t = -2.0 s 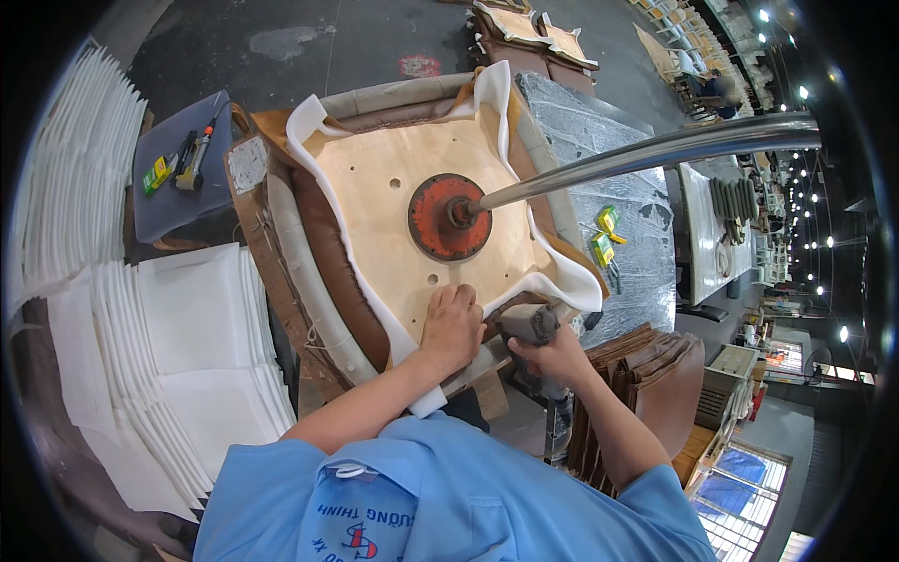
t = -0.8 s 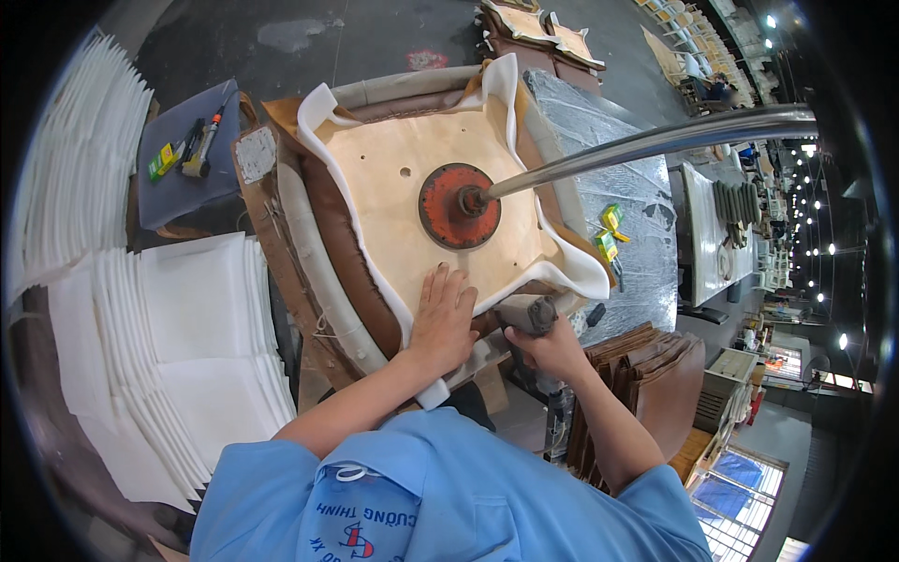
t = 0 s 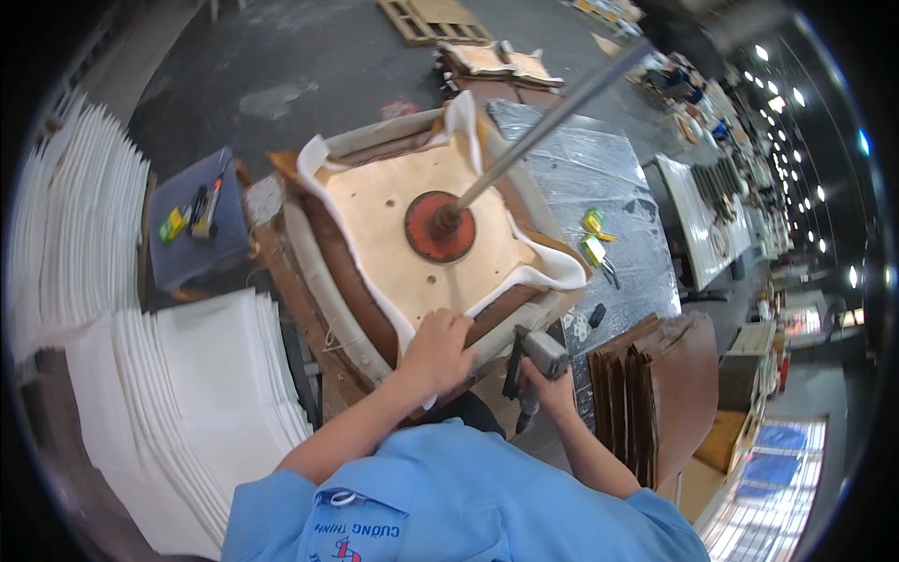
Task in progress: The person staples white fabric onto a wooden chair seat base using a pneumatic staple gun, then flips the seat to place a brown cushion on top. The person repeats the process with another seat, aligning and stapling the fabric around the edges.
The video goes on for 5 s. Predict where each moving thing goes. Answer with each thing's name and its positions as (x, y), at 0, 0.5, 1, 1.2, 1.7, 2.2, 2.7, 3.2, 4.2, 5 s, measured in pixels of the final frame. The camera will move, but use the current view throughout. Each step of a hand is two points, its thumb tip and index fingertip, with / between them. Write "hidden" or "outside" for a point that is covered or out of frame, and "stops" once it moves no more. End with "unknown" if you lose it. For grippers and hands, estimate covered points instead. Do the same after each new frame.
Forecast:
pneumatic staple gun: (535, 362) (573, 367) (576, 291) (575, 288) (582, 297) stops
brown upholstered seat with plywood base: (426, 242) (420, 241) (428, 231) (429, 230) (394, 250) (419, 233) (419, 233) (419, 233) (419, 233) (412, 238)
left hand: (474, 356)/(469, 321) (486, 375)/(485, 337) (452, 379)/(454, 338) (442, 381)/(453, 336) (403, 393)/(415, 353) (396, 418)/(394, 403) (318, 461)/(315, 454) (317, 389)/(314, 378) (303, 396)/(304, 387) (462, 381)/(463, 349)
right hand: (521, 360)/(526, 356) (564, 356)/(568, 354) (568, 281)/(569, 283) (574, 277)/(574, 279) (528, 277)/(537, 255) (533, 267)/(560, 239) (515, 294)/(545, 271) (516, 296)/(545, 274) (545, 240)/(548, 226) (482, 341)/(492, 330)

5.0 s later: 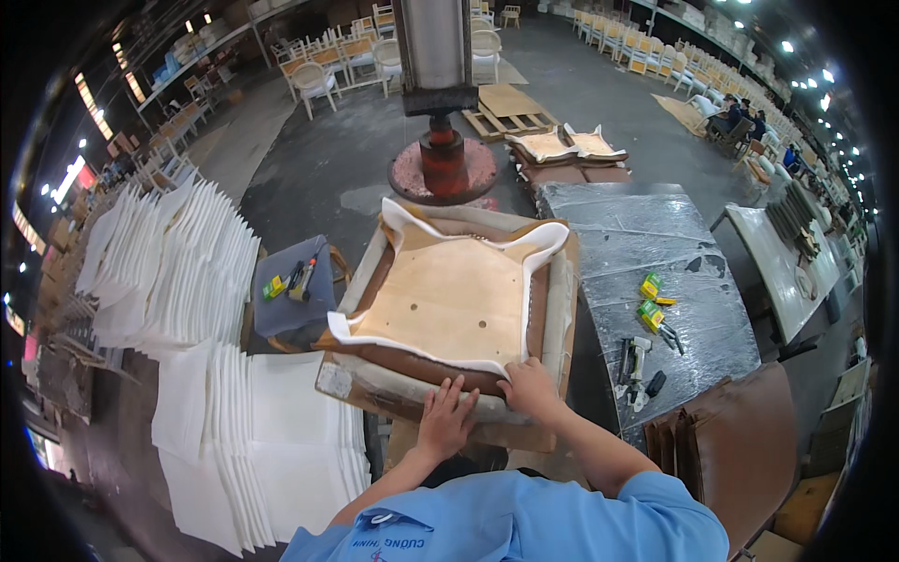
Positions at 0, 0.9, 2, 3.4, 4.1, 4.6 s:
brown upholstered seat with plywood base: (449, 298) (461, 268) (647, 336) (503, 296) (504, 292) (530, 294)
padded rotating seat mold: (449, 323) (469, 309) stops
left hand: (476, 418)/(478, 388) (464, 336)/(481, 300) (605, 269)/(607, 262) (490, 391)/(499, 391) (414, 296)/(403, 296) (449, 290)/(463, 300)
right hand: (499, 385)/(510, 376) (587, 286)/(581, 252) (741, 416)/(721, 396) (587, 314)/(607, 302) (577, 292)/(580, 299) (688, 312)/(675, 309)

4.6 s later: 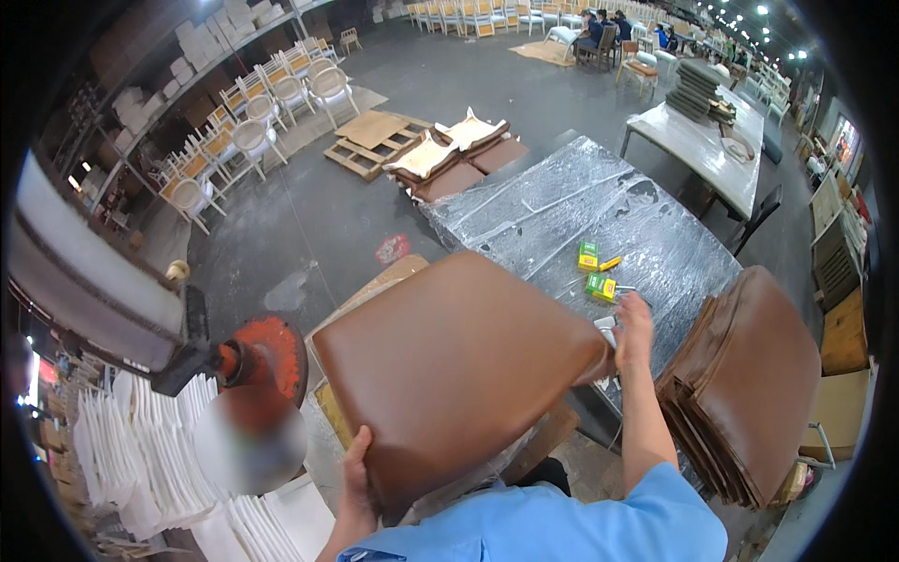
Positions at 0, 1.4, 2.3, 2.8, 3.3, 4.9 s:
brown upholstered seat with plywood base: (452, 368) (506, 223) stops
padded rotating seat mold: (428, 400) (390, 404) (401, 409) (404, 412) (407, 409) (372, 459)
brown leather sheet with tan backing: (759, 377) (759, 377) (759, 377) (749, 377) (753, 370) (544, 489)
left hand: (364, 430)/(386, 420) (514, 450)/(493, 416) (467, 484)/(457, 454) (463, 484)/(452, 453) (466, 480)/(455, 450) outside
right hand: (628, 300)/(613, 301) (546, 259)/(557, 263) (647, 411)/(654, 404) (701, 368)/(710, 367) (758, 370)/(757, 370) (822, 341)/(818, 317)

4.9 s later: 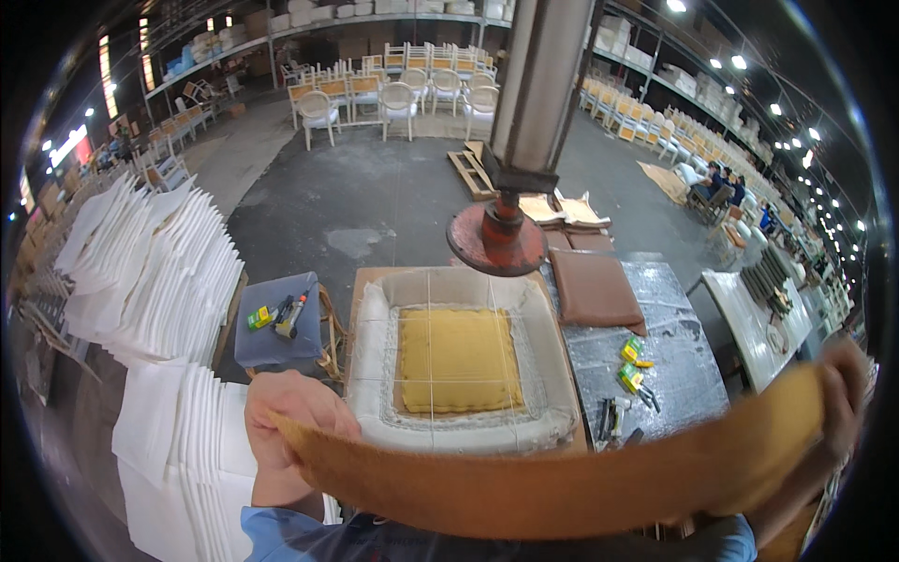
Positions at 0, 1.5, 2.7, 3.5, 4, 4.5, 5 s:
brown leather sheet with tan backing: (548, 485) (440, 377) (441, 390) (442, 395) (431, 405) (449, 379) (444, 382)
left hand: (302, 439)/(325, 432) (329, 390)/(326, 396) (326, 399)/(325, 410) (347, 268)/(352, 284) (337, 323)/(339, 337) (338, 380)/(340, 394) (333, 379)/(335, 390)
right hand: (792, 337)/(791, 332) (565, 394)/(565, 400) (579, 386)/(576, 396) (521, 283)/(522, 290) (544, 317)/(540, 331) (575, 385)/(573, 396) (571, 379)/(569, 384)

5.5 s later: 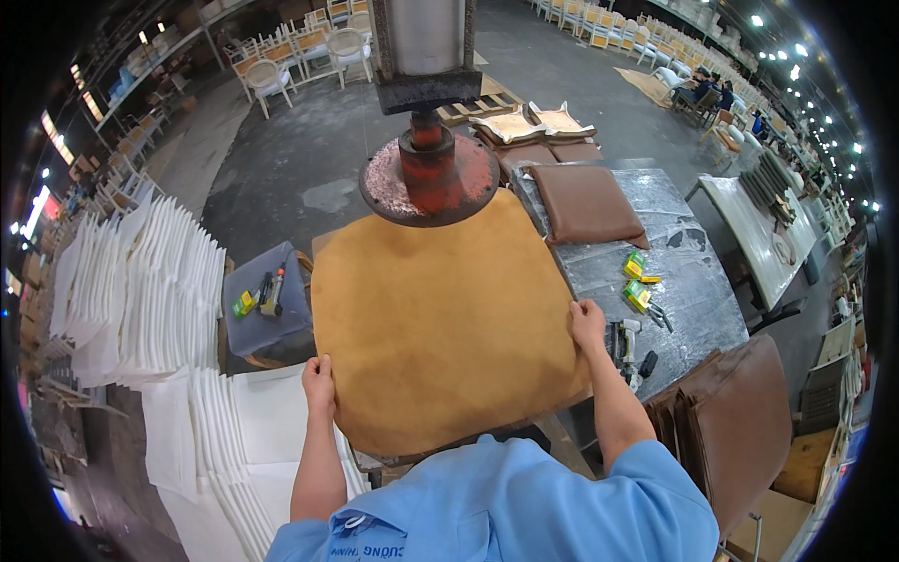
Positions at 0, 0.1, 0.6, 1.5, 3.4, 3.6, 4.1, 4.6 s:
brown leather sheet with tan backing: (444, 323) (445, 325) (441, 324) (420, 326) hidden hidden (435, 341) (440, 333)
plywood seat base with white foam: hidden hidden hidden (280, 543) (320, 510) (312, 510) (249, 553) (230, 551)
left hand: (325, 347)/(330, 357) (324, 347)/(330, 357) (326, 331)/(335, 341) (369, 410)/(344, 397) (313, 536)/(309, 538) (305, 537)/(299, 539) outside/(212, 557) outside
right hand: (570, 298)/(574, 306) (568, 294)/(573, 301) (563, 267)/(565, 271) (435, 418)/(407, 405) unknown

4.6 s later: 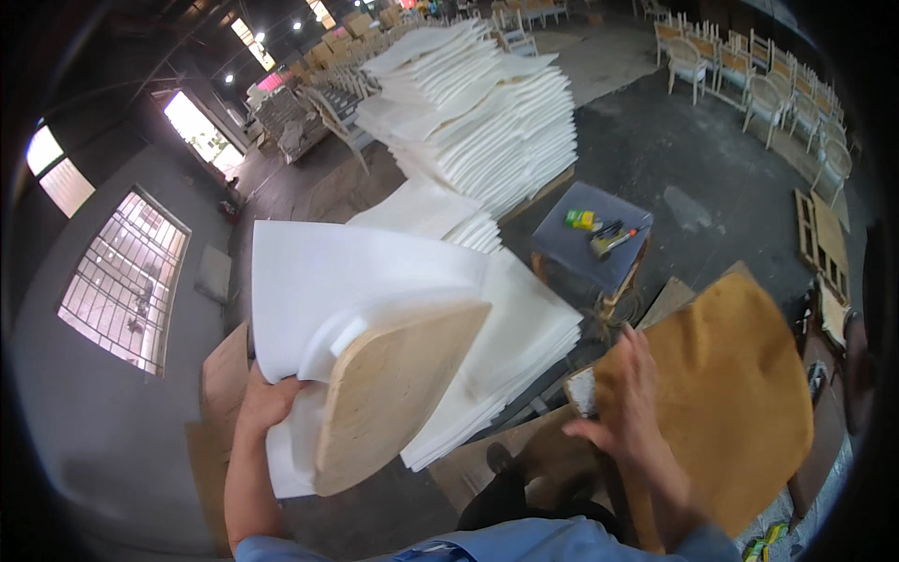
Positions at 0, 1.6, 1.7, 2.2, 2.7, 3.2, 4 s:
plywood seat base with white foam: (372, 358) (811, 344) (816, 340) (838, 381) (842, 431) hidden (793, 363)
left hand: (305, 375)/(305, 346) (583, 311)/(593, 298) (607, 312)/(618, 299) (717, 266)/(734, 275) (712, 304)/(724, 316) (747, 230)/(750, 260) (759, 334)/(771, 338)
right hand: (567, 425)/(622, 338) (791, 402)/(784, 379) (795, 405)/(789, 382) (800, 448)/(802, 428) (792, 510)/(799, 488) (810, 493)/(813, 464) (789, 536)/(784, 511)

